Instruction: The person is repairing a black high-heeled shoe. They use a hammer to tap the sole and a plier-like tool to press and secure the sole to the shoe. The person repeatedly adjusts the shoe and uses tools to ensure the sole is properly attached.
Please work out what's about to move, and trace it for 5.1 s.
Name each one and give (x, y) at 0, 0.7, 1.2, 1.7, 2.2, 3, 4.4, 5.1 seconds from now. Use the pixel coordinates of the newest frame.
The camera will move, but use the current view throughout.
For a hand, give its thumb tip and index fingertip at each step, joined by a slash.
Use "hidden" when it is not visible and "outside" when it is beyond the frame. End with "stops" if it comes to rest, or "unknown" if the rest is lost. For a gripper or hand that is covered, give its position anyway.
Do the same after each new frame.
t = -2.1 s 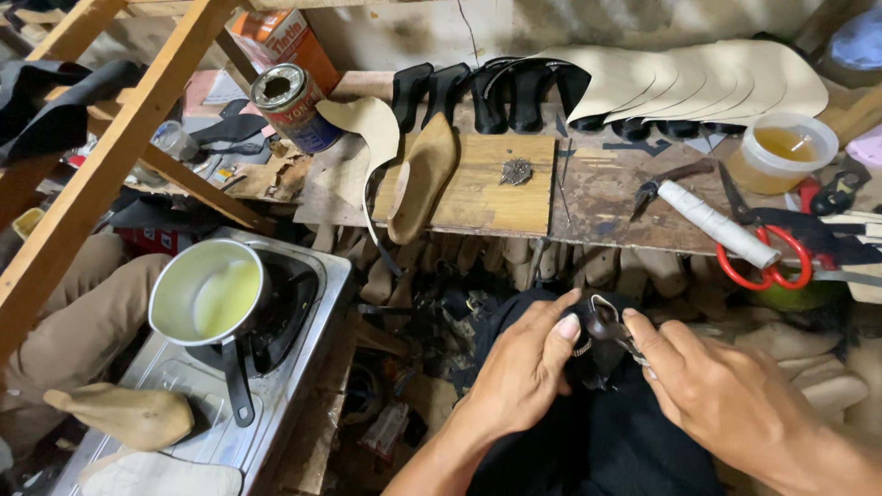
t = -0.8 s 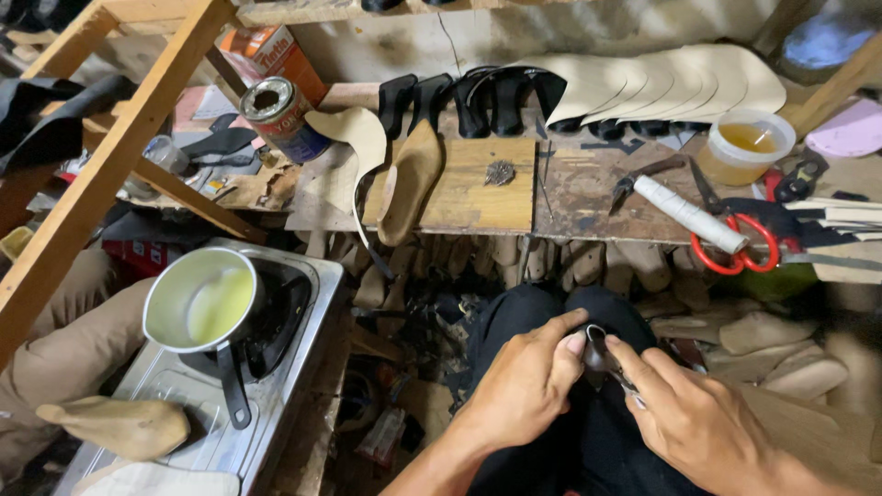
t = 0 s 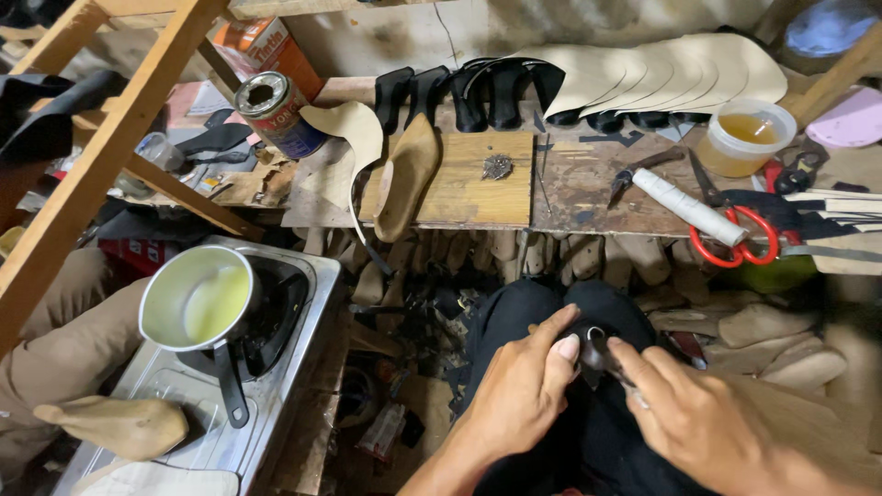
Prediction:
black shoe on a wooden last: (584, 364) (591, 357) (580, 369) (580, 370) (584, 377) (590, 385) (578, 397) (571, 392)
pliers with white-wrapped handles: (616, 372) (630, 376) (606, 385) (603, 387) (601, 400) (613, 441) (600, 471) (592, 464)
left hand: (573, 345)/(575, 309) (582, 364)/(575, 322) (567, 353)/(567, 320) (564, 357)/(566, 326) (570, 373)/(568, 331) (577, 417)/(576, 362) (561, 435)/(553, 378) (557, 426)/(554, 388)
right hand: (629, 399)/(612, 339) (671, 430)/(616, 343) (621, 410)/(599, 345) (618, 418)/(603, 352) (616, 436)/(604, 370) (616, 468)/(600, 405) outside (591, 484)/(592, 487)

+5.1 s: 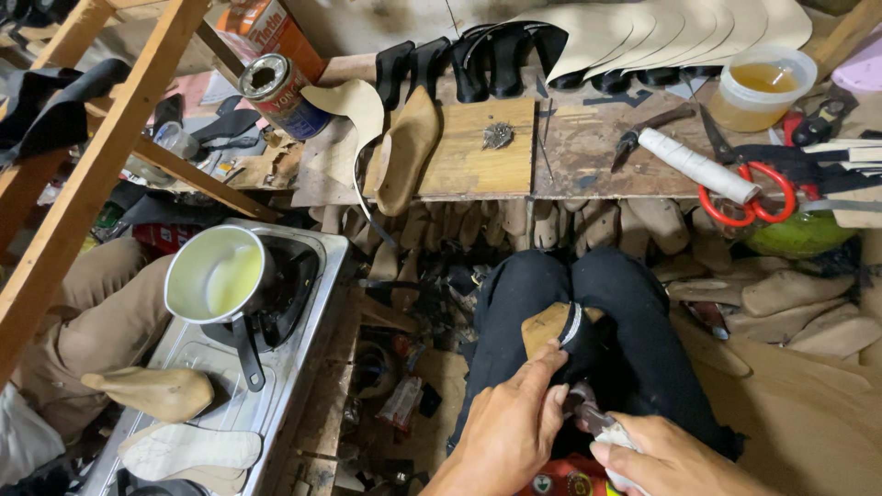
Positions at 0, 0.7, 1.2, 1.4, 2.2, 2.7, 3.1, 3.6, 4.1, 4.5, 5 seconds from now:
black shoe on a wooden last: (576, 358) (556, 352) (548, 353) (543, 350) (585, 346) (550, 399) (577, 350) (594, 351) (597, 350) (596, 356) (597, 358)
pliers with white-wrapped handles: (604, 431) (576, 383) (648, 395) (594, 378) (619, 401) (609, 219) (525, 141) (536, 152) (553, 161) stops
hammer with white-wrapped handle: (681, 160) (681, 160) (681, 160) (681, 160) (681, 160) (681, 160) (681, 160) (681, 160) (685, 166) (701, 352) (699, 330)
left hand: (561, 391)/(559, 355) (523, 333)/(536, 320) (516, 336)/(533, 326) (514, 316)/(530, 313) (579, 342)/(565, 317) (538, 346)/(543, 362) (544, 299)/(563, 300) (563, 264)/(612, 287) (565, 246)/(619, 284) stops
right hand: (601, 450)/(604, 453) (586, 404)/(585, 394) (602, 392)/(595, 383) (589, 391)/(590, 397) (624, 413)/(606, 397) (610, 237)/(618, 237) (543, 151)/(528, 141) (527, 167)/(543, 136) (677, 178)/(670, 151) (677, 373)/(683, 354) (688, 366)/(695, 348)

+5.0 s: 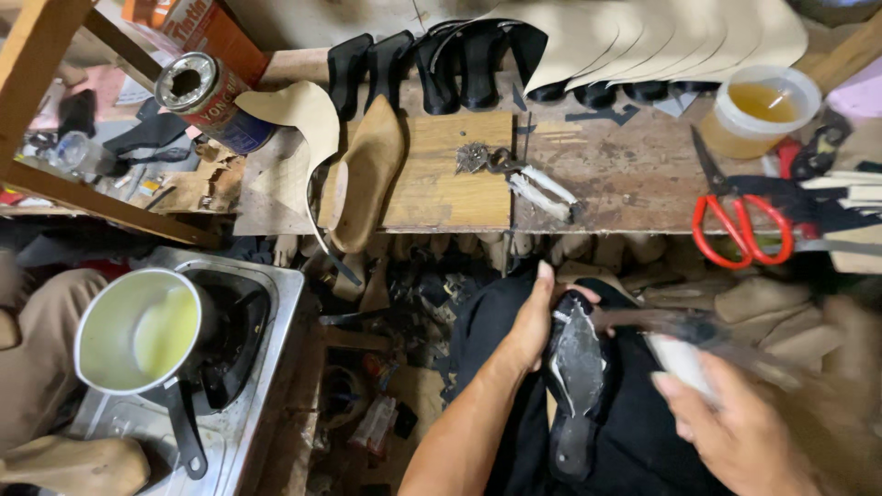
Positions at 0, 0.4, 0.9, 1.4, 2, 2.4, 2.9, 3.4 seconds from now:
black shoe on a wooden last: (576, 383) (577, 386) (579, 388) (576, 385) (591, 388) (584, 397) stops
hammer with white-wrapped handle: (682, 361) (714, 363) (630, 336) (645, 197) (651, 210) stops
left hand: (542, 261)/(597, 299) (544, 264)/(597, 302) (543, 263)/(602, 290) (521, 280)/(582, 292) (544, 352)/(568, 326) (565, 382)/(553, 334) (584, 408)/(541, 347) (546, 361)/(560, 338)
right hand: (669, 392)/(674, 371) (679, 364)/(680, 353) (629, 354)/(630, 331) (629, 214)/(640, 174) (607, 347)/(592, 315) (599, 354)/(584, 327) (594, 361)/(587, 330) (590, 362)/(586, 328)

